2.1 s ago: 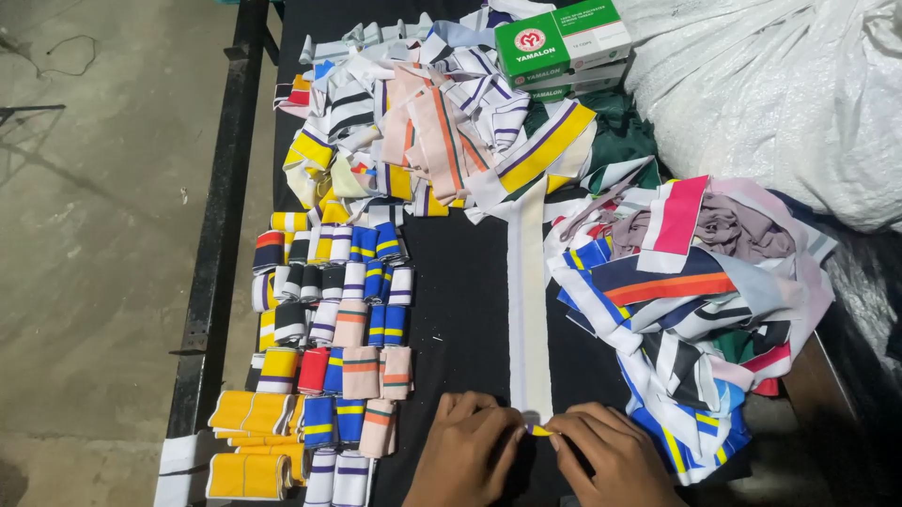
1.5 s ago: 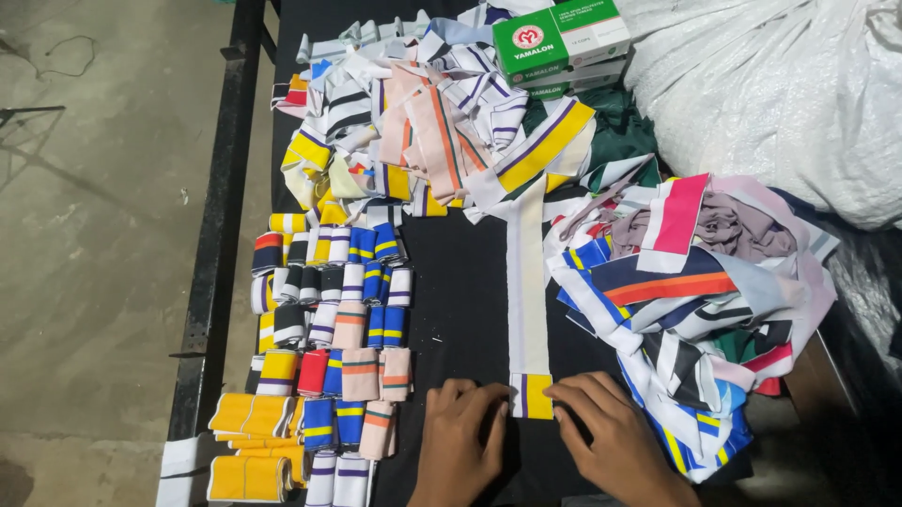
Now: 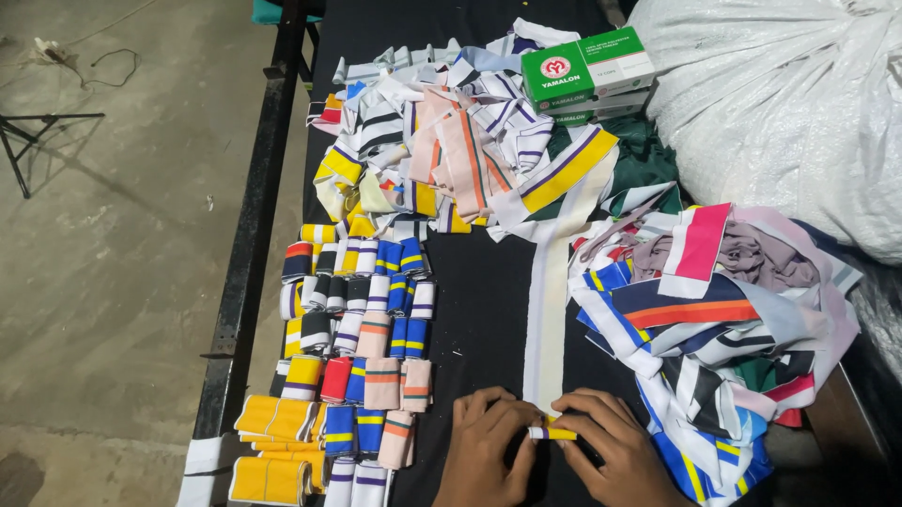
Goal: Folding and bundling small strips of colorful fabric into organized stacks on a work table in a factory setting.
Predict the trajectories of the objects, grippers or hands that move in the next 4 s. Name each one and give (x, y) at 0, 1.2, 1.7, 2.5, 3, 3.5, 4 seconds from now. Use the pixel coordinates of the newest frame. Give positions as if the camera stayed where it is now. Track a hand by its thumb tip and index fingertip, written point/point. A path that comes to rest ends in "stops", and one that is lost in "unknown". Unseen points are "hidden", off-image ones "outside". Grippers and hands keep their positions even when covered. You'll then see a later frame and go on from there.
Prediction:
white fabric strip with yellow and purple stripes: (547, 422) (551, 409) (553, 405) (551, 415) (552, 405) stops
left hand: (529, 433)/(540, 421) (530, 417)/(531, 403) (538, 428)/(536, 415) (540, 421)/(540, 410) (526, 411)/(521, 400) (522, 411)/(521, 395) (520, 422)/(528, 402)
right hand: (562, 437)/(551, 424) (570, 426)/(564, 389) (563, 438)/(556, 416) (571, 423)/(560, 412) (575, 412)/(576, 379) (572, 436)/(564, 415) (563, 433)/(554, 419)

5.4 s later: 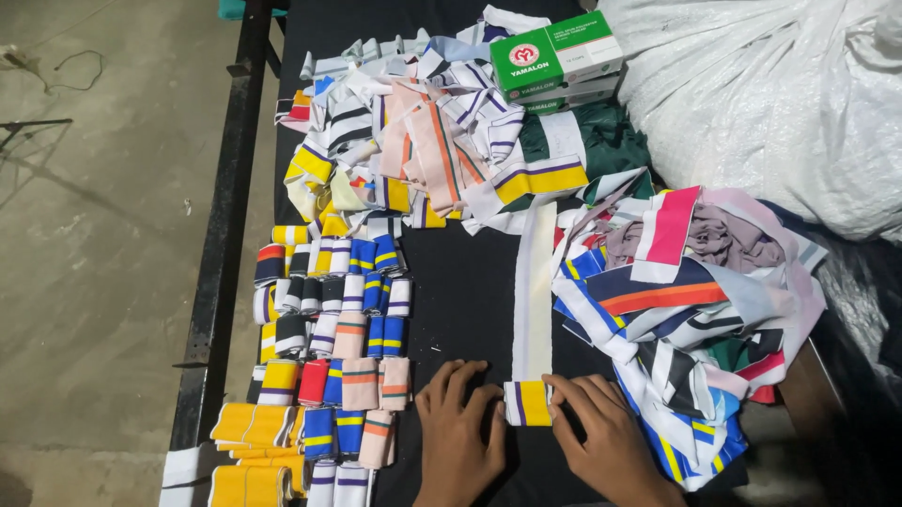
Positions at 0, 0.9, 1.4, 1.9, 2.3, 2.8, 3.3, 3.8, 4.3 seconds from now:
white fabric strip with yellow and purple stripes: (528, 401) (533, 399) (532, 400) (533, 409) (531, 416) (532, 389) (531, 389) (531, 388) (529, 379)
left hand: (500, 407)/(498, 392) (488, 421)/(500, 407) (485, 421)/(497, 409) (486, 424)/(503, 396) (488, 427)/(510, 401) (490, 420)/(504, 379) (490, 420)/(506, 372) (487, 412)/(502, 372) (491, 412)/(498, 373)
right hand: (549, 414)/(544, 380) (563, 402)/(556, 381) (549, 431)/(551, 413) (546, 438)/(543, 422) (546, 434)/(543, 428) (555, 407)/(553, 380) (554, 408)/(548, 371) (546, 423)/(545, 399) (547, 389)/(550, 368)

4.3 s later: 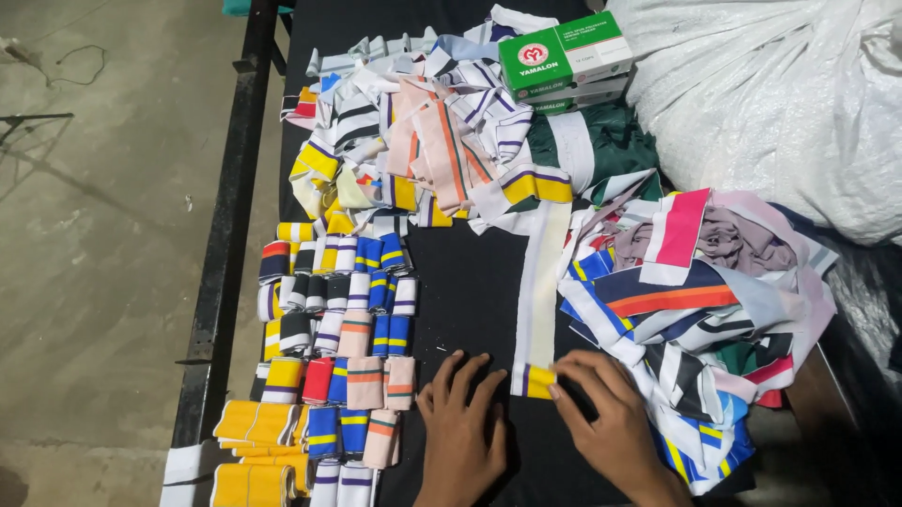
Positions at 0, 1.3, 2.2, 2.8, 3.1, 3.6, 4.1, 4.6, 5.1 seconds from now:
white fabric strip with yellow and purple stripes: (534, 379) (528, 441) (532, 398) (532, 396) (533, 423) (532, 397) stops
left hand: (495, 412)/(504, 373) (488, 412)/(505, 392) (488, 412)/(507, 386) (490, 409)/(506, 389) (488, 410)/(505, 388) (490, 407)/(502, 385) (490, 409)/(504, 385) (489, 406)/(501, 379) (487, 412)/(507, 382)
right hand: (553, 389)/(556, 368) (539, 471)/(537, 458) (561, 424)/(561, 419) (543, 430)/(543, 409) (545, 453)/(544, 442) (556, 413)/(555, 392) (542, 425)/(539, 411) (544, 405)/(552, 369) (541, 429)/(538, 409)

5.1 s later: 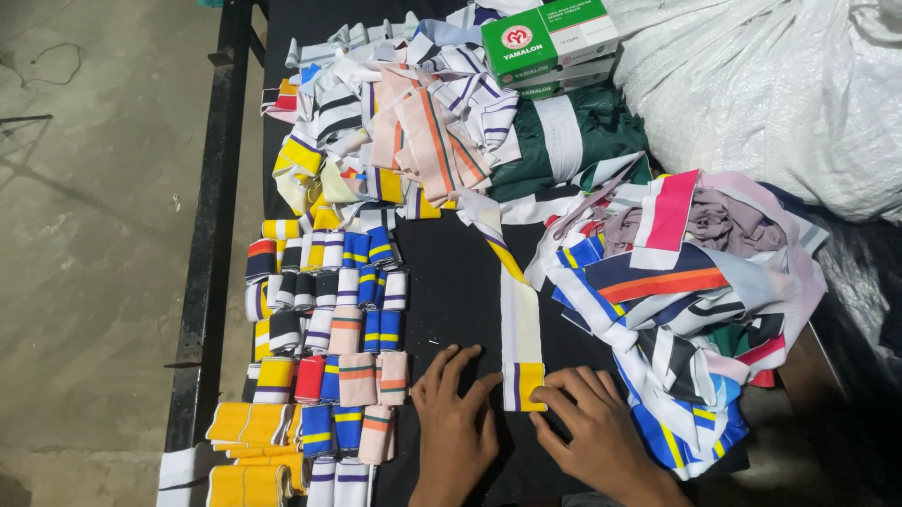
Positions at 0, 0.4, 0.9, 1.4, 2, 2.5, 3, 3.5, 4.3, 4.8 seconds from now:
white fabric strip with yellow and purple stripes: (524, 384) (524, 408) (520, 380) (542, 401) (569, 330) (545, 256) (538, 295) (525, 358) (530, 384) (533, 388)
left hand: (481, 404)/(500, 374) (480, 401)/(495, 377) (485, 398)/(496, 373) (532, 429)/(516, 417) (518, 342)/(508, 349) (567, 302)/(534, 266) (480, 256)/(496, 223) (505, 221)/(504, 211) (499, 277)/(493, 270) (512, 362)/(517, 349)
right hand: (536, 420)/(532, 399) (538, 414)/(543, 411) (528, 413)/(522, 392) (563, 412)/(557, 400) (617, 330)/(610, 324) (582, 223)/(579, 217) (581, 315)/(578, 306) (558, 430)/(550, 432) (557, 466)/(551, 464) (564, 466)/(556, 463)

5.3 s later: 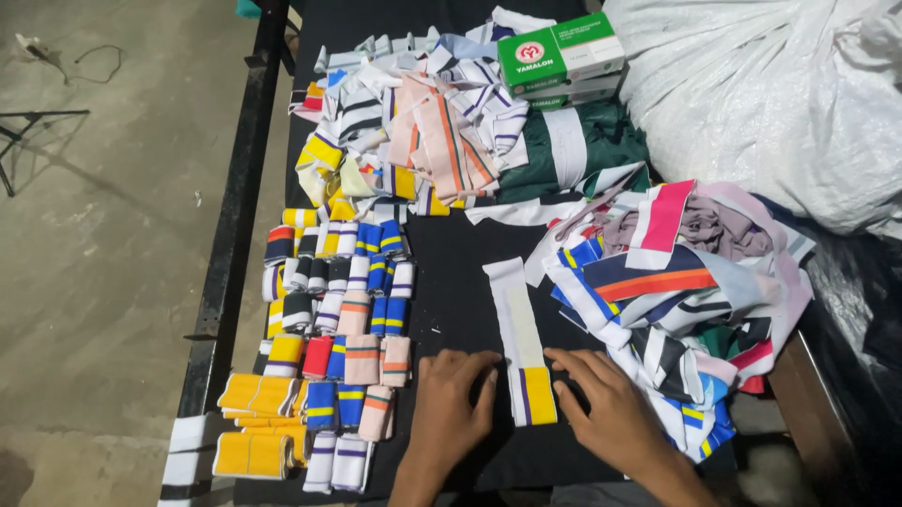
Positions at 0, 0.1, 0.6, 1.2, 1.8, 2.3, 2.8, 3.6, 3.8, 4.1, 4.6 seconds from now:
left hand: (491, 376)/(497, 358) (499, 384)/(503, 363) (498, 422)/(504, 396) (499, 411)/(509, 391) (492, 403)/(498, 380) (506, 418)/(510, 410) (489, 425)/(495, 426) (503, 404)/(507, 380) (501, 409)/(511, 395) (483, 404)/(503, 398) (498, 405)/(507, 372)
right hand: (555, 390)/(549, 351) (555, 387)/(545, 352) (562, 426)/(553, 383) (551, 439)/(543, 415) (559, 371)/(558, 337) (552, 413)/(545, 376) (557, 415)/(547, 399) (551, 401)/(544, 363) (553, 407)/(544, 373) (558, 402)/(547, 367) (551, 377)/(544, 346)

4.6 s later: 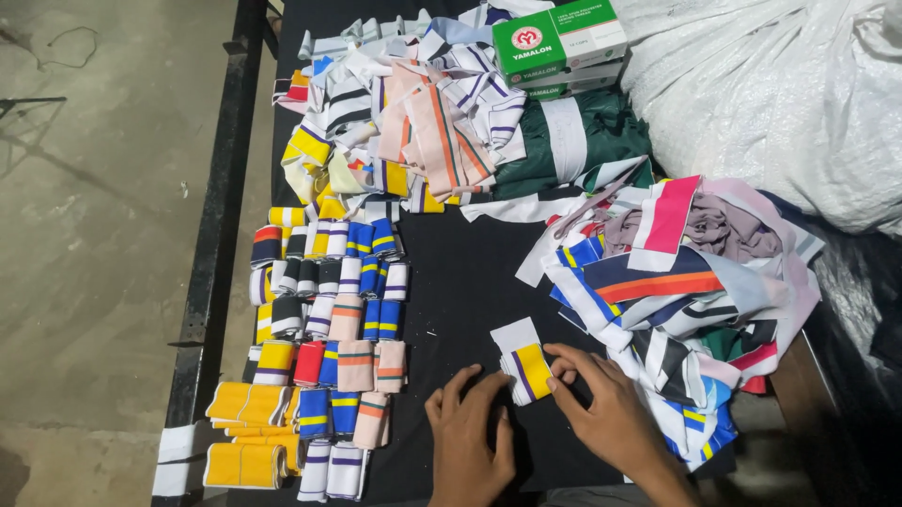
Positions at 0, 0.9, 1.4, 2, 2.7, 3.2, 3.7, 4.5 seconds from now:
white fabric strip with yellow and purple stripes: (524, 369) (526, 372) (529, 371) (527, 351) (534, 387) (511, 375) (519, 380) (512, 368)
left hand: (499, 414)/(509, 379) (496, 414)/(505, 387) (500, 421)/(515, 391) (487, 411)/(501, 391) (539, 421)/(509, 361) (510, 382)/(507, 369) (501, 382)/(510, 371) (498, 385)/(496, 357)
right hand: (553, 383)/(546, 351) (549, 394)/(547, 363) (556, 388)/(554, 361) (548, 355)/(539, 334) (535, 390)/(528, 377) (519, 384)/(515, 387) (536, 377)/(523, 360) (523, 367)/(516, 345)

